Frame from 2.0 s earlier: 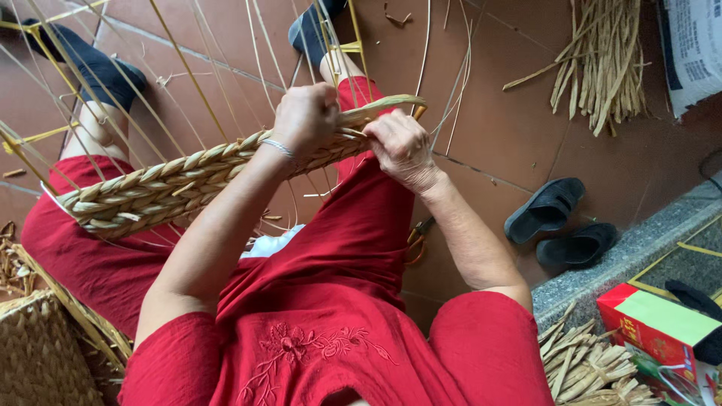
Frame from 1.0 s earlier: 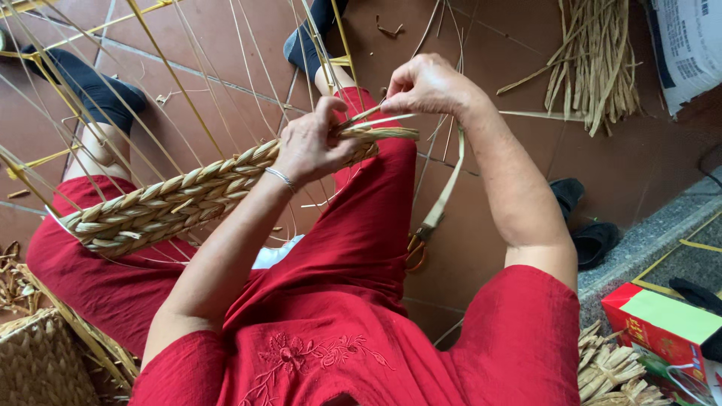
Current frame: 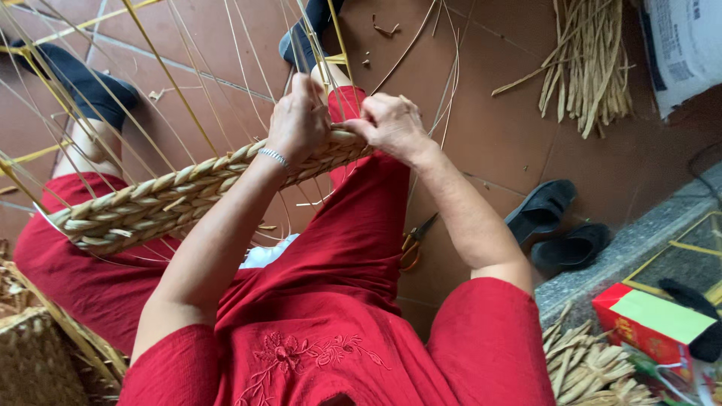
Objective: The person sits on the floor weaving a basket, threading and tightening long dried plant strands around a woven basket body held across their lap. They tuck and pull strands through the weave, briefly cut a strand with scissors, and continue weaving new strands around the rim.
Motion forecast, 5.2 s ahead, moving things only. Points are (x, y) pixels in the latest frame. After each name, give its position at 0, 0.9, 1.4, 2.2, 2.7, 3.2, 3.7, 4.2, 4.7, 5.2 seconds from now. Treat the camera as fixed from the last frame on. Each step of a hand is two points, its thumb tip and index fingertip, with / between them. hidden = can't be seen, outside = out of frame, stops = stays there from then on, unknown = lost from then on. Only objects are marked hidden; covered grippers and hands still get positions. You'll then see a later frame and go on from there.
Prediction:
partly woven basket on a yellow wire frame: (209, 183) (226, 177) (230, 176) (208, 184) (208, 184) (212, 182) (209, 185) stops
long tan dried plant strand: hidden hidden hidden (213, 275) (426, 176) (462, 115) (260, 263) (364, 128) (400, 131) (369, 90)
left hand: (323, 104)/(312, 84) (91, 298)/(83, 305) (145, 303)/(149, 310) (257, 244)/(259, 228) (292, 201)/(289, 184) (330, 128)/(327, 119) (325, 152)/(318, 151) (327, 117)/(305, 75) (333, 116)/(336, 102) (346, 134)/(340, 126)
right hand: (345, 124)/(369, 122) (369, 113)/(380, 119) (373, 109)/(383, 117) (344, 166)/(319, 145) (540, 108)/(525, 101) (395, 104)/(396, 106) (334, 130)/(344, 123) (366, 139)/(372, 125) (403, 143)/(407, 130) (376, 86)/(399, 75)

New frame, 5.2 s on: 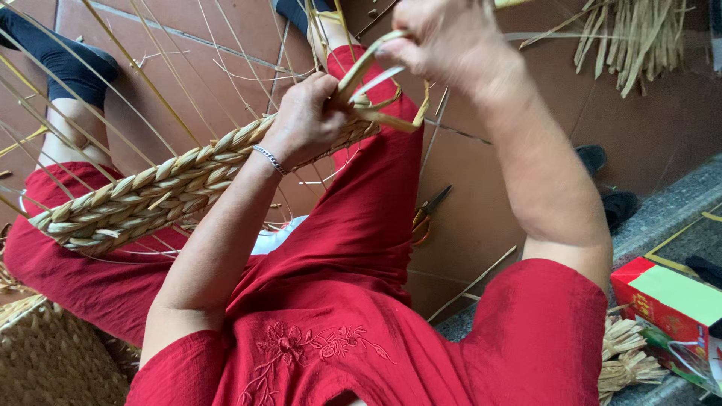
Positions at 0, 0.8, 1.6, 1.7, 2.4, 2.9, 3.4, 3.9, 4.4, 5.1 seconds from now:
long tan dried plant strand: (372, 56) (372, 50) (414, 111) (437, 100) (341, 7) (342, 2) (350, 24) (429, 36) (224, 149) (208, 139)
left hand: (347, 109)/(341, 99) (337, 85)/(325, 72) (358, 103)/(350, 67) (357, 104)/(352, 74) (348, 80)/(341, 53) (380, 100)/(349, 94) (285, 183)/(287, 172) (282, 207)/(284, 198) (290, 112)/(295, 89) (241, 114)/(268, 105)
right hand: (380, 53)/(408, 38) (361, 93)/(388, 90) (416, 126)/(420, 98) (441, 108)/(439, 90) (357, 64)/(355, 59) (347, 44)/(348, 37) (399, 26)/(390, 29) outside (198, 173)/(157, 132) (366, 74)/(362, 57)

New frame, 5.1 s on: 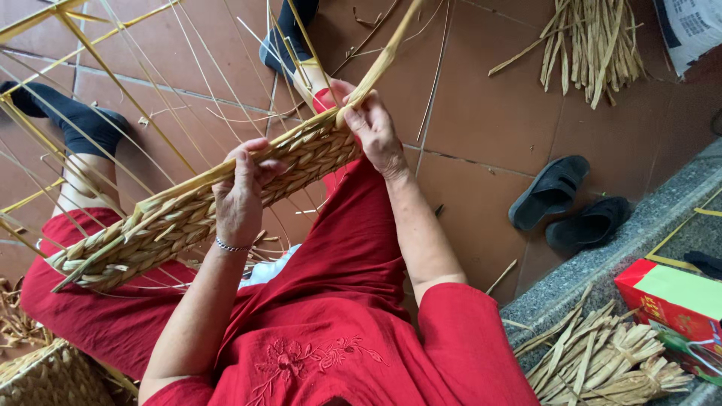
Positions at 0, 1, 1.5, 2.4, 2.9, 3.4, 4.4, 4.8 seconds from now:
long tan dried plant strand: (209, 177) (254, 210) (195, 212) (186, 250) (177, 252) (182, 252) (194, 252) (180, 233)
left hand: (238, 152)/(263, 143) (271, 189)/(298, 184) (322, 111)/(323, 99) (320, 107)/(318, 92) (318, 96)/(321, 89) (314, 143)/(313, 123) (328, 177)/(301, 144) (261, 165)/(266, 147)
right hand: (349, 107)/(344, 93) (337, 89)/(339, 83) (334, 78)/(310, 77) (334, 103)/(333, 98) (337, 113)/(340, 112) (338, 96)/(334, 84) (331, 100)/(322, 93) (333, 127)/(321, 111)

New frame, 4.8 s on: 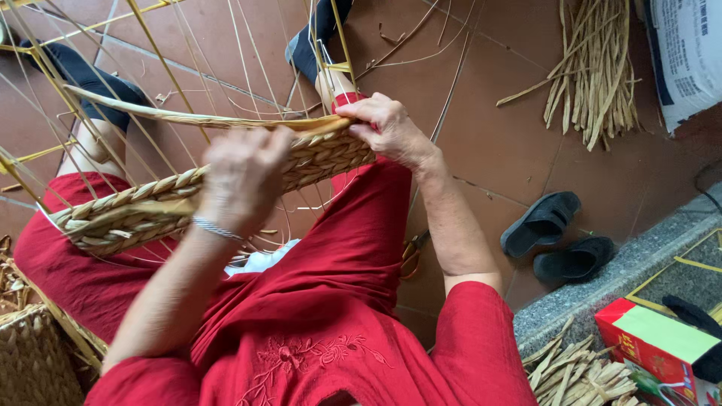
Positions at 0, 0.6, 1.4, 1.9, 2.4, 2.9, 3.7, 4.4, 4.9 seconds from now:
left hand: (275, 153)/(283, 137) (340, 165)/(339, 150) (269, 97)/(283, 102) (293, 141)/(278, 87) (290, 177)/(289, 172) (185, 173)/(169, 159) (301, 149)/(312, 126) (279, 139)/(293, 143) (246, 161)/(241, 150)
right hand: (349, 128)/(340, 111) (351, 103)/(349, 102) (348, 102)/(345, 97) (344, 114)/(339, 111) (345, 99)/(351, 102) (346, 100)/(345, 89) (343, 111)/(338, 104) (335, 107)/(331, 102) (331, 111)/(334, 111)

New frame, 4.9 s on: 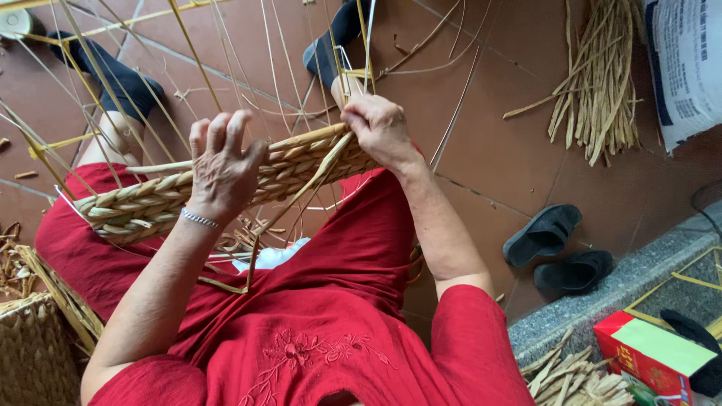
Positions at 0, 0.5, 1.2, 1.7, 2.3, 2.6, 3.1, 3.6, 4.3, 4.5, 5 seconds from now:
partly woven basket on a yellow wire frame: (229, 180) (229, 181) (228, 179) (229, 183) (227, 184) (226, 187) (228, 185) (252, 175) (320, 128) (331, 122) (316, 147)
left hand: (261, 159)/(258, 148) (295, 183)/(273, 156) (263, 131)/(263, 120) (333, 91)/(326, 76) (291, 88)/(291, 98) (274, 159)/(301, 151) (261, 165)/(257, 163) (121, 200)/(110, 202) (100, 268)/(104, 265) (102, 254)/(104, 252) (52, 238)/(47, 234)
right hand: (347, 115)/(350, 114) (348, 108)/(347, 90) (337, 122)/(334, 116) (346, 116)/(342, 111) (343, 114)/(340, 109) (333, 120)/(336, 116) (334, 118)/(338, 119) (357, 112)/(356, 106) (399, 74)/(399, 66) (401, 71)/(401, 62) (390, 90)/(391, 80)

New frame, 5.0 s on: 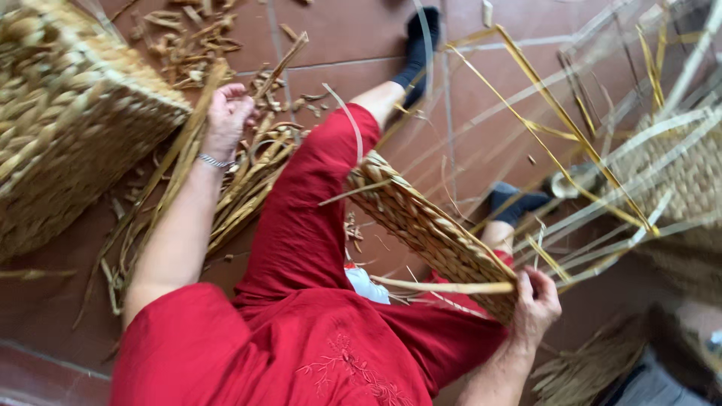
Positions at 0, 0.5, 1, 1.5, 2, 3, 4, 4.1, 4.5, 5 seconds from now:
partly woven basket on a yellow wire frame: (434, 231) (406, 220) (415, 219) (417, 221) (407, 215) (408, 213) (405, 219) (404, 219) (412, 223) (414, 223)
long pale dried plant strand: (192, 141) (412, 198) (457, 242) (468, 246) (438, 225) (417, 202) (377, 229) (373, 228) (360, 235) (409, 203)
left hand: (257, 92)/(257, 84) (437, 230)/(449, 227) (446, 248)/(450, 240) (483, 277)/(482, 263) (469, 274)/(485, 268) (489, 235)/(488, 222) (418, 230)/(425, 230) (414, 228)/(414, 226) (418, 267)/(437, 246) (456, 225)/(459, 222)
right hand: (524, 273)/(530, 268) (502, 273)/(507, 274) (490, 280)/(498, 283) (487, 282)/(496, 286) (495, 258)/(510, 258) (490, 264)/(491, 256) (484, 249)/(483, 251) (484, 249)/(483, 252) (488, 247)/(505, 241) (472, 257)/(477, 248)

